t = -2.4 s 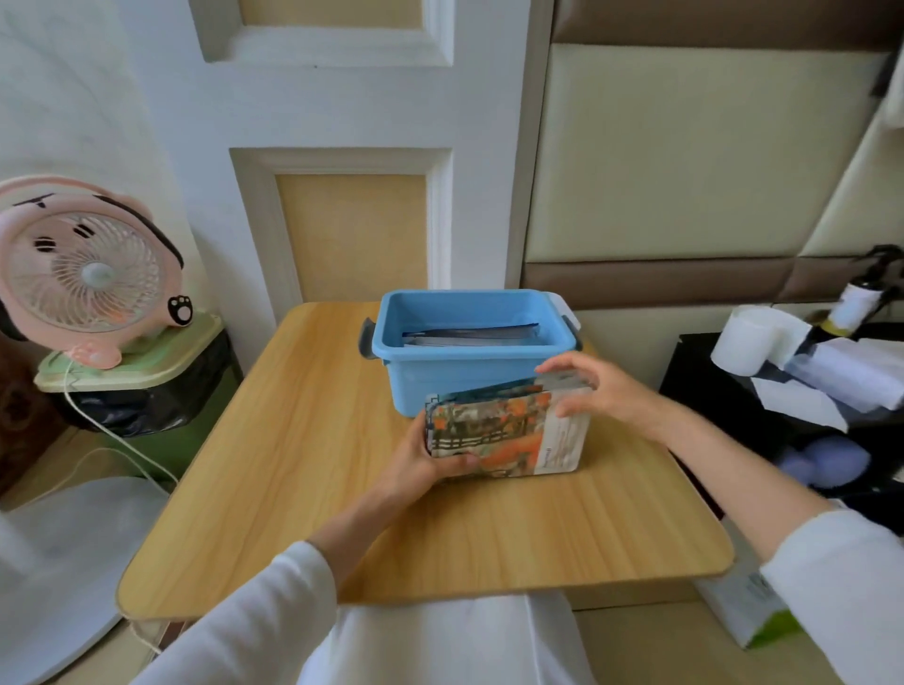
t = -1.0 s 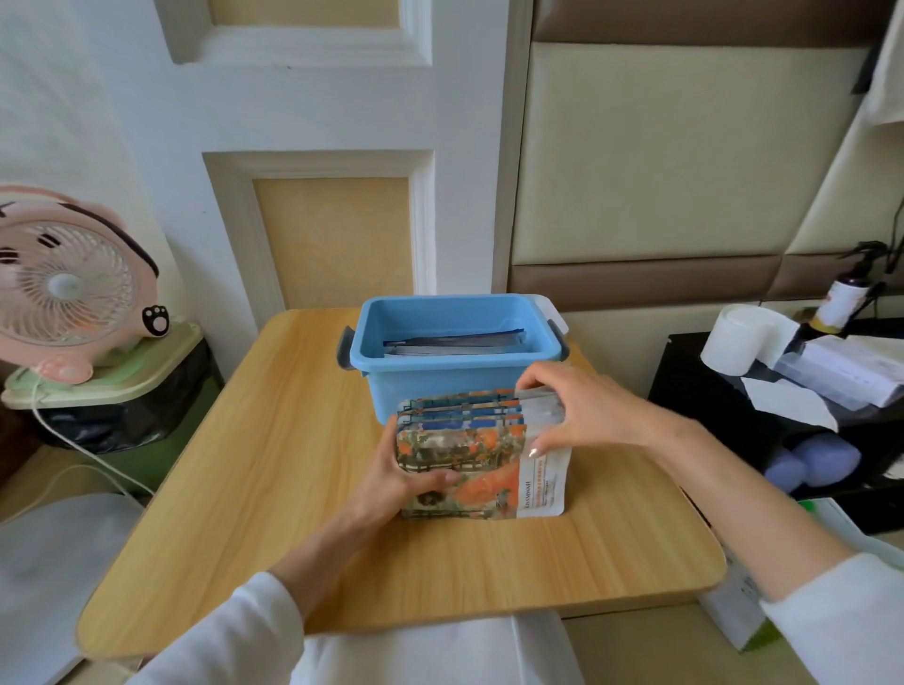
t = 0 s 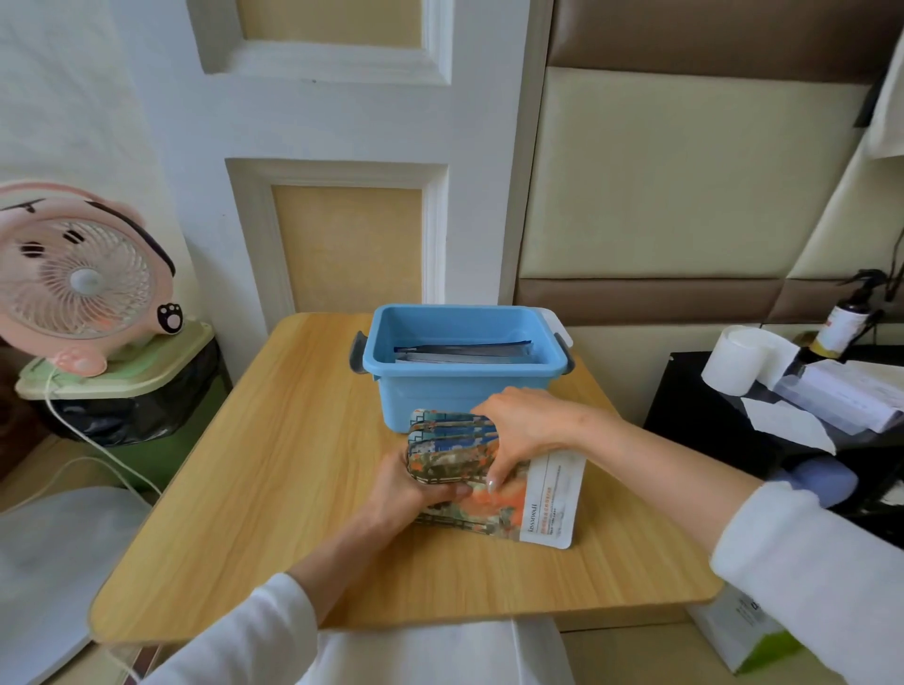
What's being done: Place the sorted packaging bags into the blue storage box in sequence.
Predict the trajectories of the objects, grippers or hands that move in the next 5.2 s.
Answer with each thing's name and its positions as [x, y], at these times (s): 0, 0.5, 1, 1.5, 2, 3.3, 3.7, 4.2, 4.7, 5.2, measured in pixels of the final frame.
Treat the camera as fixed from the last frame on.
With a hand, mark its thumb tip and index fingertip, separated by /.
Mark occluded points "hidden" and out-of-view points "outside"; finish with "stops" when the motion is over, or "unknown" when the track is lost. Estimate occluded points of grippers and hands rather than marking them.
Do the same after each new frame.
stack of colorful illustrated packaging bags: [494, 480] [492, 462] [495, 462] [499, 455] [497, 458] [524, 394] [546, 224] [470, 296] [448, 315] [443, 327]
left hand: [469, 498]/[458, 448] [466, 490]/[452, 446] [472, 496]/[456, 448] [472, 495]/[461, 451] [473, 496]/[468, 454] [497, 382]/[475, 331] [470, 403]/[464, 329] [467, 404]/[467, 356] [465, 400]/[469, 344] [461, 397]/[456, 361]
right hand: [478, 492]/[477, 446] [518, 498]/[518, 450] [513, 504]/[516, 467] [523, 501]/[522, 462] [526, 482]/[532, 370] [536, 402]/[536, 376] [560, 251]/[573, 227] [481, 302]/[479, 291] [472, 355]/[459, 327] [458, 363]/[450, 342]

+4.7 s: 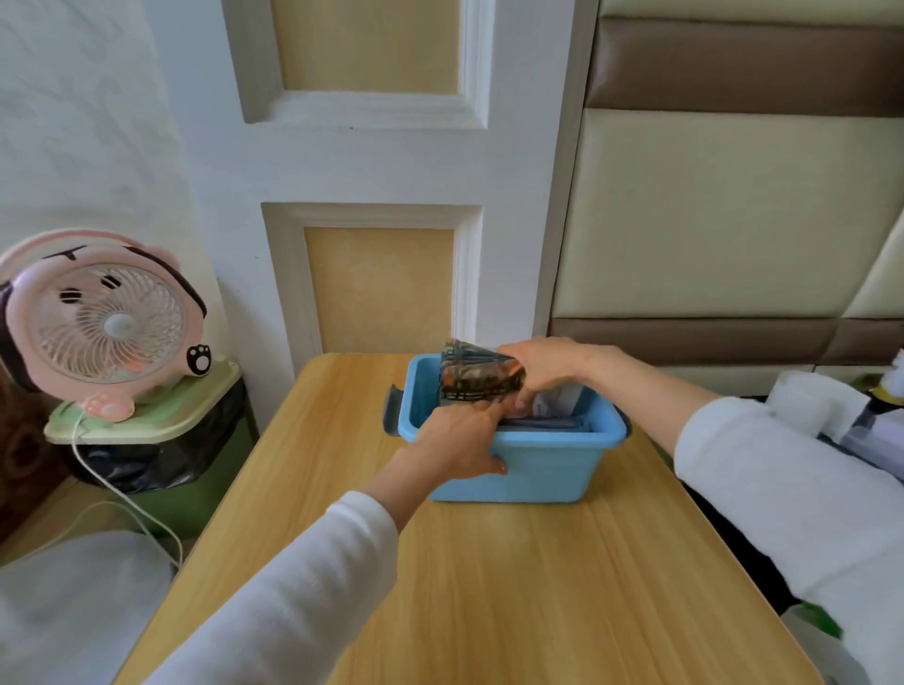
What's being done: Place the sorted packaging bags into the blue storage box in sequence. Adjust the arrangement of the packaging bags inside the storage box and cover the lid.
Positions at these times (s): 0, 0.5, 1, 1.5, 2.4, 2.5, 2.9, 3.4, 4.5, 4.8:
stack of colorful illustrated packaging bags: [501, 383] [497, 390] [506, 404] [511, 403] [535, 423] [537, 434] [513, 466] stops
blue plastic storage box: [510, 435] [507, 434] [508, 455] [505, 459] [508, 467] [506, 474] [515, 481] [515, 497] [503, 474] [499, 485]
bunch of silver-gray packaging bags: [537, 424] [537, 422] [521, 452] [523, 454] [530, 509] stops
left hand: [508, 463]/[512, 400] [504, 459]/[497, 417] [476, 482]/[488, 417] [469, 487]/[498, 409] [432, 420]/[405, 405] [419, 428]/[392, 420] [420, 410]/[391, 426] [427, 410]/[387, 409] [393, 398]/[401, 419] [391, 416]/[396, 436]
right hand: [516, 412]/[500, 381] [498, 418]/[489, 395] [515, 441]/[508, 432] [509, 440]/[507, 437] [529, 421]/[522, 378] [528, 416]/[521, 388] [606, 417]/[614, 451] [577, 421]/[584, 436] [590, 430]/[584, 432] [579, 441]/[576, 447]

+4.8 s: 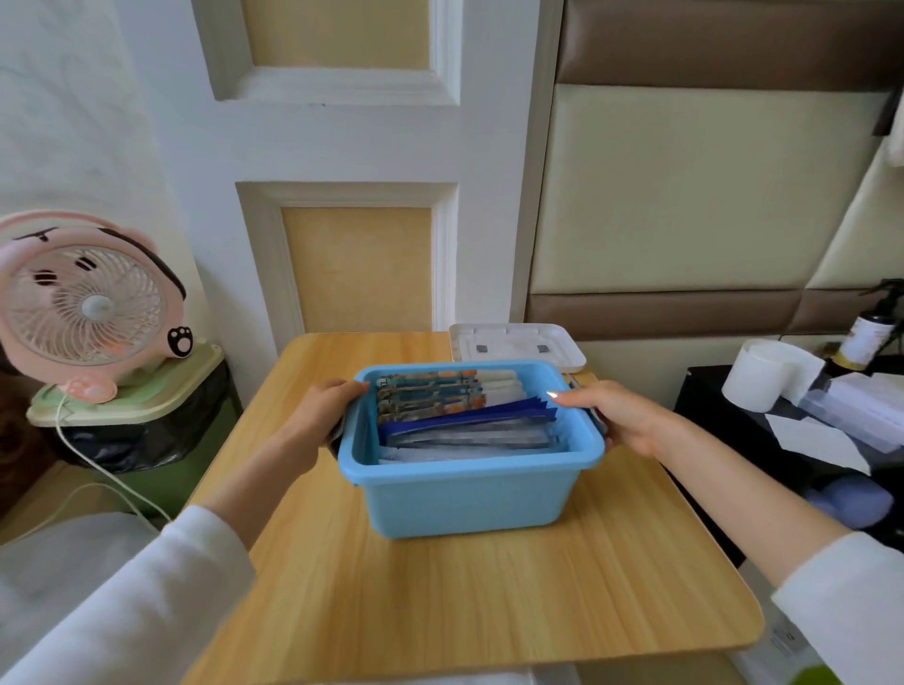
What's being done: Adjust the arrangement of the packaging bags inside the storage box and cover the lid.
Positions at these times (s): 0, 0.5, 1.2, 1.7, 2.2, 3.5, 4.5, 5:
stack of colorful illustrated packaging bags: [449, 393] [449, 393] [449, 393] [449, 393] [449, 393] [428, 371] [432, 409] [430, 410]
blue plastic storage box: [472, 445] [468, 446] [475, 451] [496, 399] [471, 412] [473, 408] [458, 472] [455, 472]
left hand: [367, 383]/[374, 403] [360, 383]/[370, 403] [361, 397]/[365, 413] [435, 487]/[427, 469] [391, 428]/[389, 446] [469, 424]/[414, 372] [356, 406]/[347, 379] [378, 408]/[343, 392]
right hand: [546, 401]/[545, 409] [545, 401]/[542, 406] [543, 386]/[542, 392] [506, 295]/[506, 285] [440, 296]/[438, 282] [480, 301]/[482, 287] [551, 440]/[565, 413] [482, 397]/[498, 410]

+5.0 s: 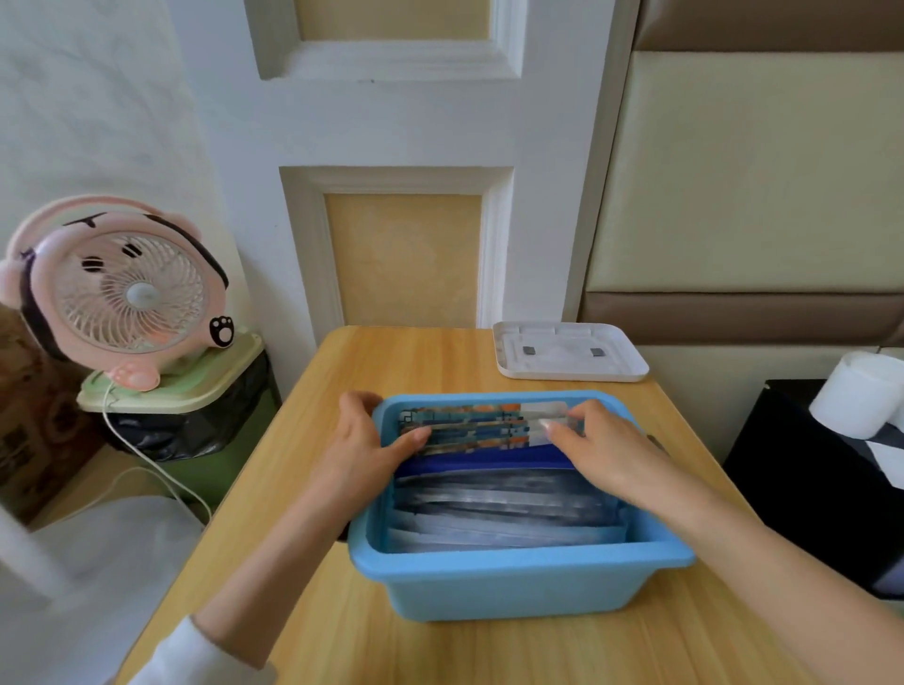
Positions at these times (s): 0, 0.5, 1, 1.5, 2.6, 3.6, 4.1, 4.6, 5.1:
stack of colorful illustrated packaging bags: [483, 427] [478, 433] [477, 456] stops
blue plastic storage box: [511, 501] [518, 499] [530, 525] [539, 545] [534, 547] [540, 554] stops
bunch of dark blue packaging bags: [486, 459] [486, 459] [486, 459] [492, 507] [457, 511] [444, 508] [443, 505] [440, 508] [447, 504]
bunch of silver-gray packaging bags: [503, 511] [503, 511] [503, 511] [503, 511] [503, 511] [503, 511] [503, 511] [503, 511] [483, 605]
left hand: [425, 423]/[386, 400] [378, 403]/[384, 394] [386, 433]/[393, 414] [464, 533]/[432, 460] [452, 555]/[404, 484] [438, 554]/[419, 483] [440, 552]/[426, 487] stops
right hand: [545, 416]/[561, 430] [544, 411]/[544, 434] [577, 452]/[582, 441] [535, 503]/[528, 507] [492, 499]/[503, 515] [462, 510]/[472, 527] [460, 509]/[471, 519] [459, 525]/[454, 531] [464, 523]/[418, 528]

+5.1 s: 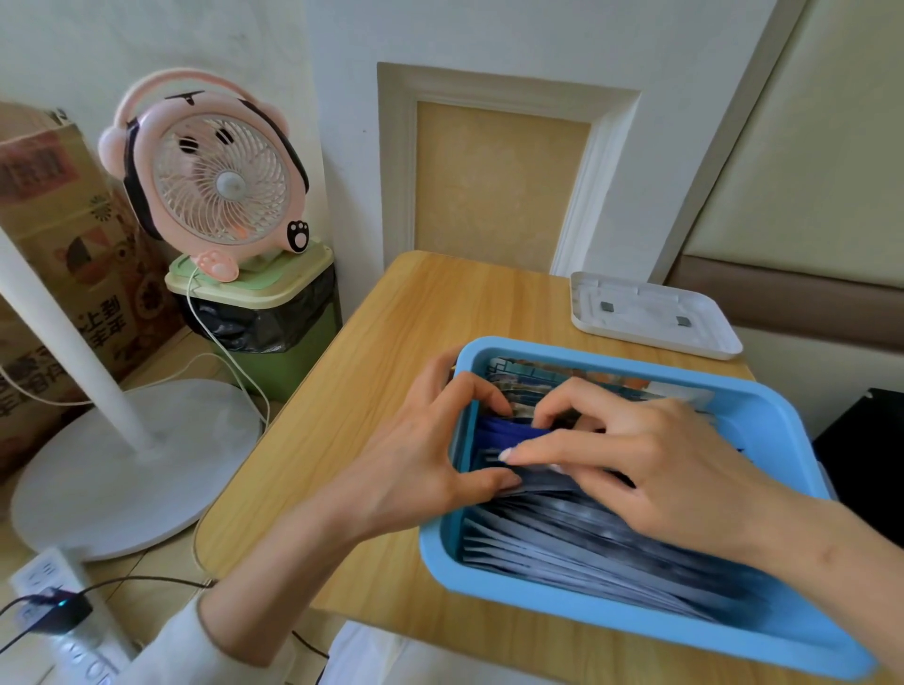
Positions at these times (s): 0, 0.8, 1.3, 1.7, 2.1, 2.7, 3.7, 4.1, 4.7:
bunch of dark blue packaging bags: [537, 435] [567, 438] [557, 437] [563, 425] [579, 436] [659, 456] stops
bunch of silver-gray packaging bags: [590, 540] [593, 533] [607, 520] [609, 516] [611, 515] [605, 510] [612, 509] stops
left hand: [521, 478]/[513, 412] [500, 465]/[511, 413] [499, 424]/[512, 420] [526, 438]/[523, 423] [522, 427]/[510, 433] [533, 455]/[527, 436] [537, 460]/[530, 456] [537, 440]/[533, 442] [540, 527]/[546, 475]
right hand: [551, 457]/[502, 453] [529, 450]/[542, 462] [549, 476]/[549, 475] [557, 467]/[567, 476] [567, 452]/[579, 458] [604, 478]/[593, 481] [612, 464]/[612, 469] [631, 475]/[626, 461] [642, 520]/[633, 511]

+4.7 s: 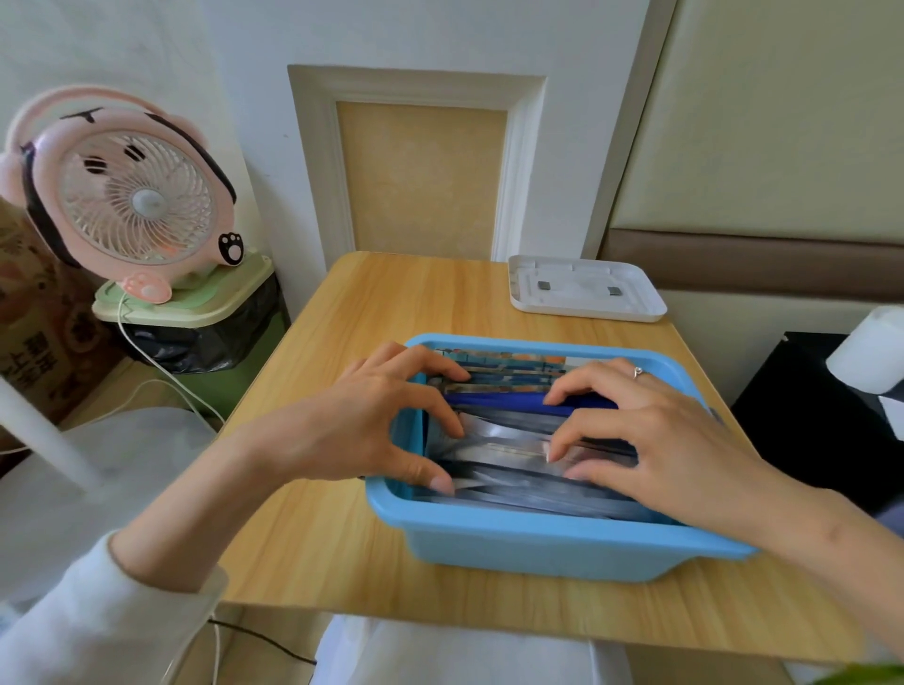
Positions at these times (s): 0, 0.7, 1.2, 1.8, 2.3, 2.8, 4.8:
blue plastic storage box: [548, 460] [548, 460] [548, 460] [548, 460] [548, 460] [548, 460] [570, 513]
left hand: [459, 491]/[471, 445] [454, 446]/[459, 439] [455, 460]/[460, 434] [477, 438]/[475, 440] [456, 450]/[464, 441] [444, 451]/[482, 457] [366, 565]/[427, 545]
right hand: [560, 473]/[553, 466] [569, 475]/[552, 465] [586, 462]/[575, 461] [595, 473]/[584, 481] [618, 489]/[633, 486] [655, 516]/[619, 498] unknown

